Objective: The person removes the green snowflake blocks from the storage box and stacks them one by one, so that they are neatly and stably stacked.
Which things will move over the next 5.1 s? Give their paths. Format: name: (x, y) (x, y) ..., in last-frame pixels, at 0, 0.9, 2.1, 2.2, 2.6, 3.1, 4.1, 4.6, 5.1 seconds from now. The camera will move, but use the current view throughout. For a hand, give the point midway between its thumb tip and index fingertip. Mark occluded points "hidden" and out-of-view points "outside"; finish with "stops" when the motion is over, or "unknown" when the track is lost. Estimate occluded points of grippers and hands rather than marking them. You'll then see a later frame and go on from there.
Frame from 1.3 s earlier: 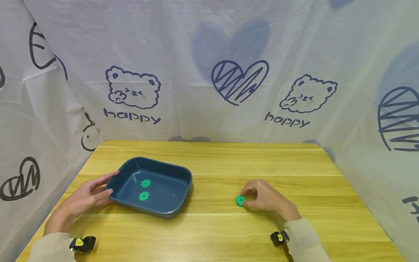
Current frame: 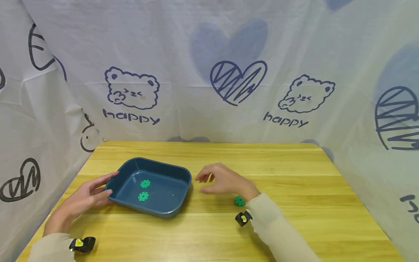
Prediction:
green snowflake block: (143, 196) (143, 196) (144, 196) (144, 197) (145, 201) (147, 202) (153, 198) (161, 194) (175, 193)
right hand: (197, 184) (163, 188) (144, 197) (144, 196) (146, 196) (148, 196) (155, 194) (163, 191) (177, 192)

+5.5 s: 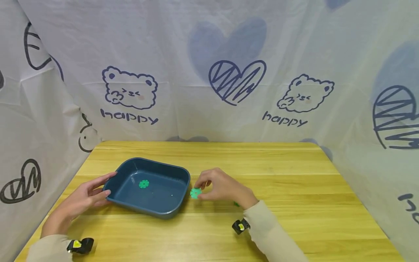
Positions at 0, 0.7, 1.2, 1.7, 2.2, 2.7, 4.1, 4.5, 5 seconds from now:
green snowflake block: (196, 193) (227, 193) (235, 195) (238, 197) stops
right hand: (196, 191) (224, 192) (232, 193) (234, 195) (235, 196) (235, 197) (236, 198) (234, 194) (215, 183)

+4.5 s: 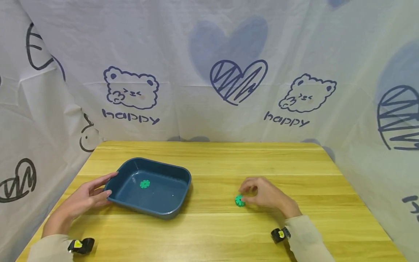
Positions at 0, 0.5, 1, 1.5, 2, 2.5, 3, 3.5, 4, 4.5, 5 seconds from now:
right hand: (236, 194) (216, 184) (195, 178) (174, 179) (159, 181) (148, 180) (139, 178) (141, 181) (144, 182) stops

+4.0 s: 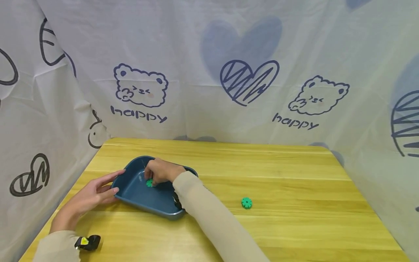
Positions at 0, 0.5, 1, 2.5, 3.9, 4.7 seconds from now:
green snowflake block: (151, 183) (150, 185) (149, 185) (183, 177) (237, 189) (247, 197)
right hand: (151, 180) (150, 184) (150, 184) (184, 175) (233, 188) (243, 195)

